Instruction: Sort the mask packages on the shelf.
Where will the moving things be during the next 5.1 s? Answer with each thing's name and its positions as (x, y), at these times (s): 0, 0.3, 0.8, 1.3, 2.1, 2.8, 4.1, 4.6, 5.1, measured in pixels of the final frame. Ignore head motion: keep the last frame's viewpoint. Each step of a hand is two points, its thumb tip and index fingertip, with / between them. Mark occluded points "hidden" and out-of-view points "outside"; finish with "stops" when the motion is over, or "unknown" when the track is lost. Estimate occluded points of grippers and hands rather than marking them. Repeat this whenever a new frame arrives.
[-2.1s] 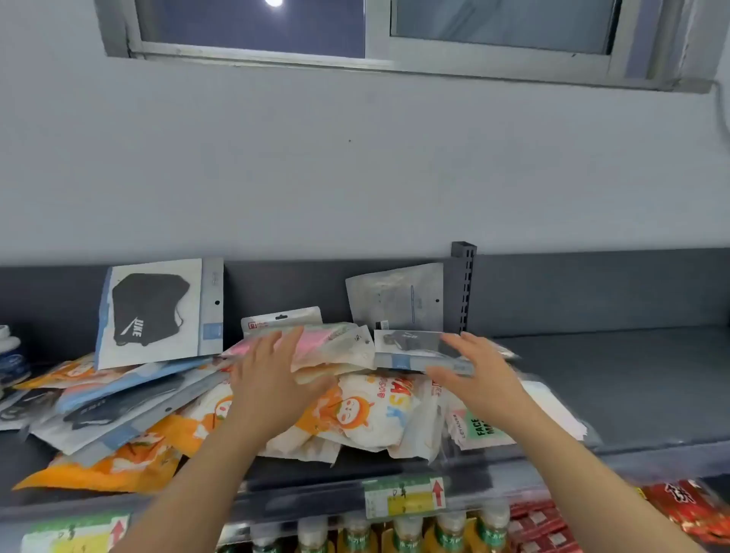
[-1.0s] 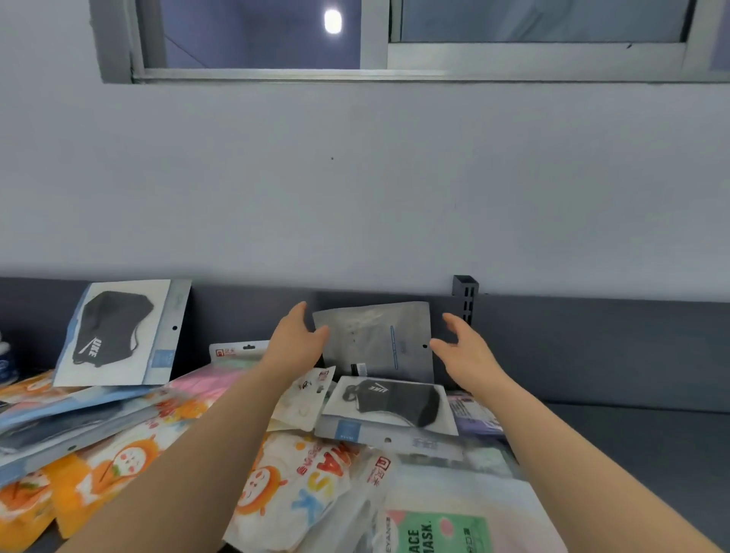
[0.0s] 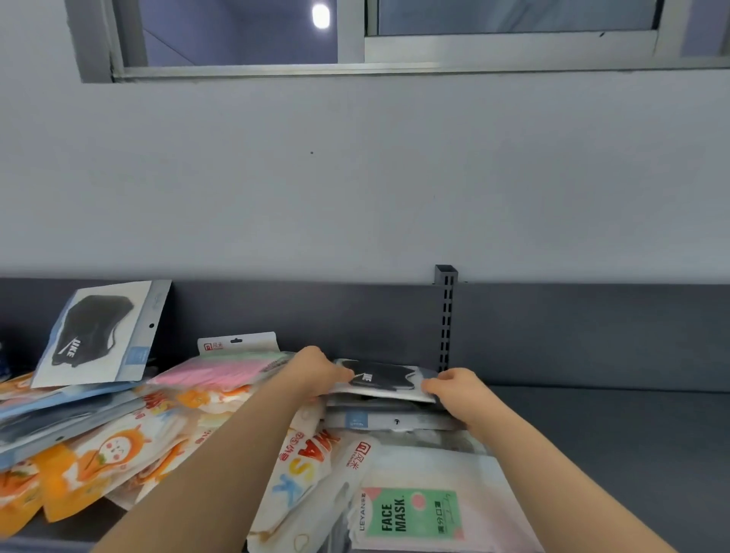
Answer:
black mask package with grey back: (384, 377) (394, 371) (395, 383) (432, 388) stops
black mask package with blue edge: (388, 414) (394, 392) (427, 408) (457, 423) stops
bunch of white and orange cartoon mask packages: (299, 473) (299, 473) (299, 473) (299, 473) (299, 473) (283, 461) (171, 439) (207, 435) (203, 452)
left hand: (350, 371)/(331, 384) (358, 362)/(345, 376) (227, 346)/(213, 351) (221, 361)/(181, 359) (235, 376)/(223, 383) (225, 455)/(201, 462) (76, 437)/(71, 453) (128, 425)/(113, 436) (110, 445)/(140, 445)
right hand: (425, 386)/(433, 394) (436, 384)/(442, 366) (400, 365)/(399, 349) (282, 350)/(303, 353) (315, 386)/(316, 389) (307, 451)/(328, 424) (176, 409)/(197, 401) (197, 442)/(241, 424) (198, 469)/(236, 429)

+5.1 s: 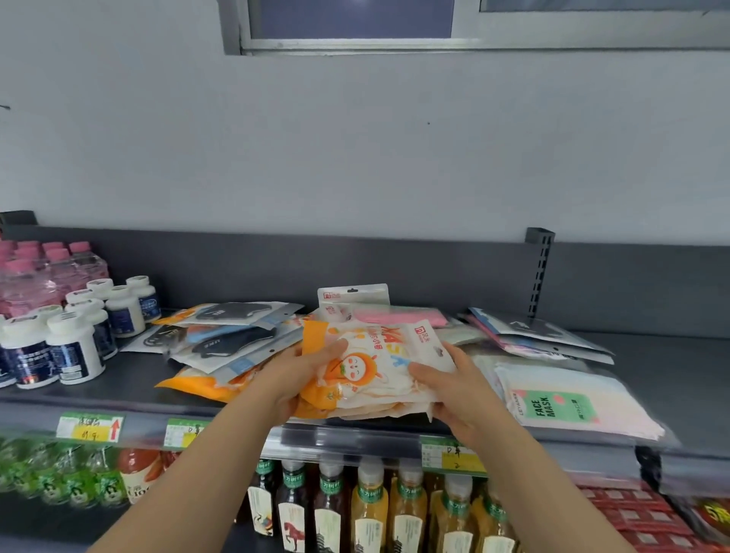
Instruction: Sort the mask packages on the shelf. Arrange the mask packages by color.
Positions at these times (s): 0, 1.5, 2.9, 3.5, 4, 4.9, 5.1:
bunch of white and orange cartoon mask packages: (371, 367) (426, 398) outside outside outside outside outside
left hand: (354, 345)/(342, 354) (412, 396)/(379, 356) outside outside outside outside (704, 306)/(658, 302)
right hand: (408, 366)/(424, 342) (464, 404)/(465, 377) outside outside outside outside outside

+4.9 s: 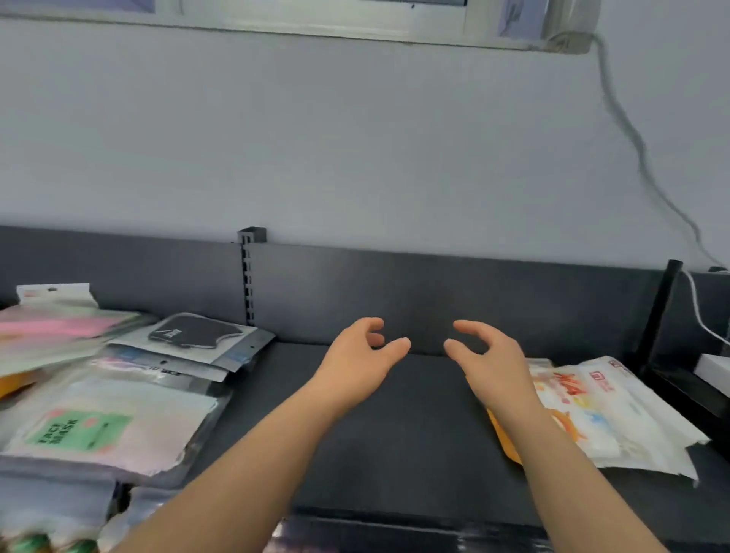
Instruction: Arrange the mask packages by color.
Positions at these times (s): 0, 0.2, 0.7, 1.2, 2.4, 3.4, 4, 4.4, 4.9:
bunch of pink and green mask packages: (57, 327) (57, 327) (57, 327) (48, 322) (6, 285) (41, 360) (75, 360) (60, 359) (71, 372)
pale mask package with green label: (103, 428) (103, 428) (103, 428) (103, 428) (103, 428) (131, 427) (133, 406) (125, 402) (138, 416)
left hand: (408, 334)/(384, 314) (274, 316)/(261, 310) outside outside outside outside (18, 346)/(18, 344) outside (17, 361)/(21, 373)
right hand: (448, 340)/(450, 320) (348, 333)/(350, 315) (119, 298)/(134, 285) (63, 330)/(83, 329) (36, 297)/(35, 292) (132, 396)/(196, 383) (148, 404)/(173, 393) (162, 387)/(182, 351) (100, 381)/(174, 349)

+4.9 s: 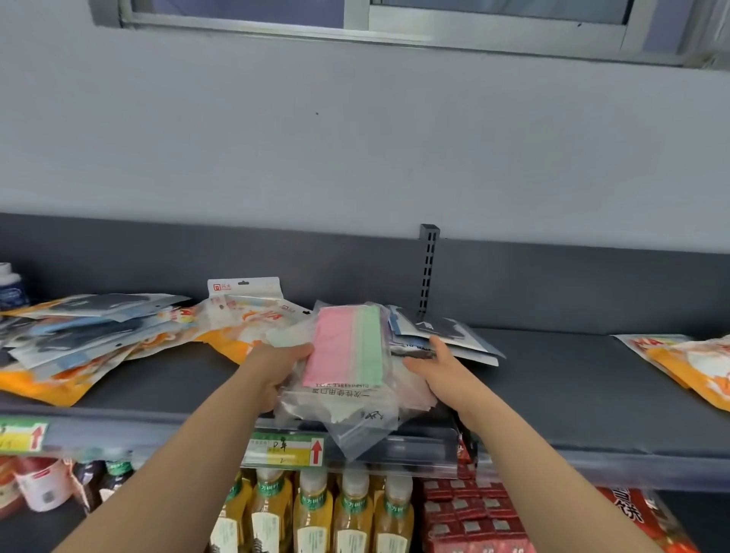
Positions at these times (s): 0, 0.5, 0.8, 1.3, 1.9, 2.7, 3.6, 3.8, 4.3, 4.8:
bunch of pink and green mask packages: (346, 353) (279, 337) (233, 316) (399, 308) (598, 333) (592, 347) stops
pale mask package with green label: (413, 388) (347, 371) (309, 340) (466, 340) (663, 361) hidden hidden hidden hidden hidden
bunch of pink and purple mask packages: (374, 330) (374, 330) (374, 330) (374, 330) (374, 330) (374, 330) (373, 333) (369, 327) (379, 310) (356, 325)
left hand: (313, 345)/(301, 355) (237, 331)/(238, 335) (193, 312)/(202, 312) (364, 293)/(354, 299) (567, 325)/(533, 325) (504, 294)/(485, 287) (340, 330)/(336, 329) (341, 321)/(339, 313) (361, 308)/(365, 311) (314, 295)/(319, 301)
right hand: (404, 358)/(429, 332) (343, 349)/(374, 335) (308, 314)/(340, 310) (451, 321)/(505, 294) (665, 338)/(700, 318) (570, 303)/(564, 284) (371, 356)/(386, 329) (378, 355)/(388, 344) (400, 317)/(393, 318) (347, 342)/(357, 322)

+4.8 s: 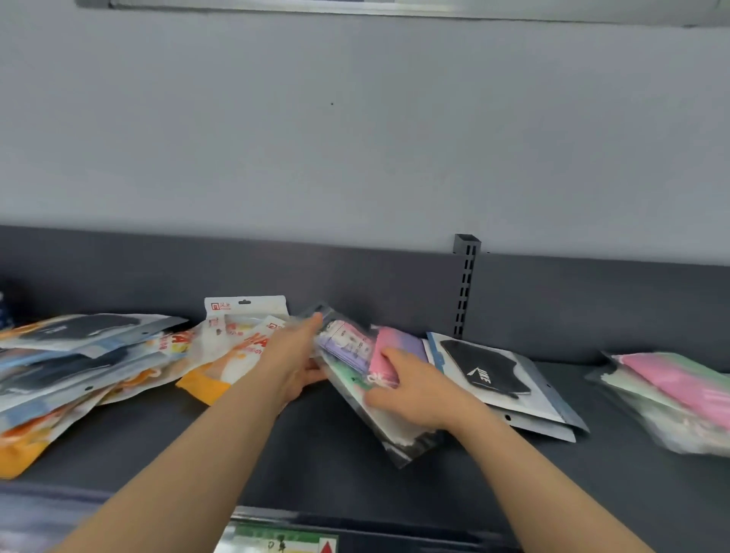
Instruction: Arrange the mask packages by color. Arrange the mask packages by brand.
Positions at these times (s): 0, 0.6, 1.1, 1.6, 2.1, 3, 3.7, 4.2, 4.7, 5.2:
bunch of pink and purple mask packages: (379, 367) (341, 357) (451, 337) (689, 362) (687, 382) (684, 374) stops
black mask package with white card: (89, 331) (89, 331) (89, 331) (89, 331) (89, 331) (89, 331) (89, 331) (84, 328) (110, 297) (110, 295)
orange cartoon mask package: hidden (8, 333) (8, 333) (8, 333) (8, 333) (8, 333) (8, 333) (8, 333) (63, 323) (55, 322)
pink and blue mask package: hidden hidden hidden hidden hidden hidden hidden hidden (129, 340) (161, 342)
left hand: (327, 324)/(333, 331) (314, 333)/(287, 314) (421, 304)/(421, 307) (670, 348)/(664, 347) (713, 347)/(601, 340) (481, 330)/(441, 320) (43, 333)/(28, 323) (2, 325)/outside (21, 326)/(6, 348) (12, 335)/(9, 329)
right hand: (367, 392)/(380, 360) (366, 348)/(368, 347) (476, 354)/(476, 345) outside outside (546, 350)/(530, 326) (184, 342)/(188, 325) (66, 365)/(92, 316) (131, 289)/(122, 303) (125, 294)/(128, 287)

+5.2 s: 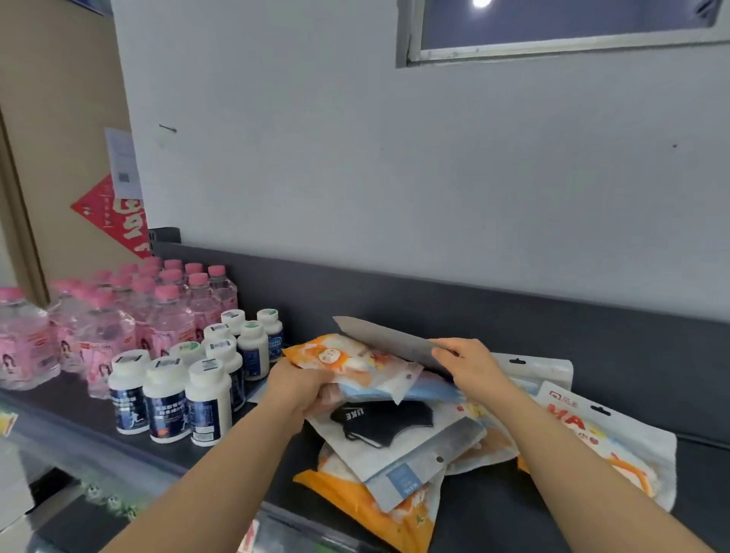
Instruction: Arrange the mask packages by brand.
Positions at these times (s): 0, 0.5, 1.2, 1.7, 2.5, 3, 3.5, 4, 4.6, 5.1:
black mask package with white card: (390, 340) (388, 379) (388, 379) (388, 379) (388, 379) (388, 379) (388, 379) hidden hidden hidden
orange cartoon mask package: (348, 363) (325, 414) (365, 406) (380, 304) (557, 423) (611, 444) outside outside outside outside
pink and blue mask package: (416, 389) (407, 442) (408, 452) (408, 452) (408, 452) (408, 452) (408, 452) hidden hidden hidden
bunch of orange cartoon mask packages: (599, 447) (599, 447) (599, 447) (586, 451) (621, 497) (645, 529) outside outside outside outside
left hand: (332, 376)/(319, 367) (293, 417)/(299, 426) (334, 376)/(317, 405) (342, 293)/(325, 261) (508, 385)/(504, 386) (624, 428)/(570, 404) outside outside outside outside
right hand: (435, 347)/(424, 337) (429, 413)/(451, 379) (490, 440)/(499, 405) (543, 426)/(546, 396) (646, 401)/(673, 402) (655, 433)/(683, 396) outside outside unknown

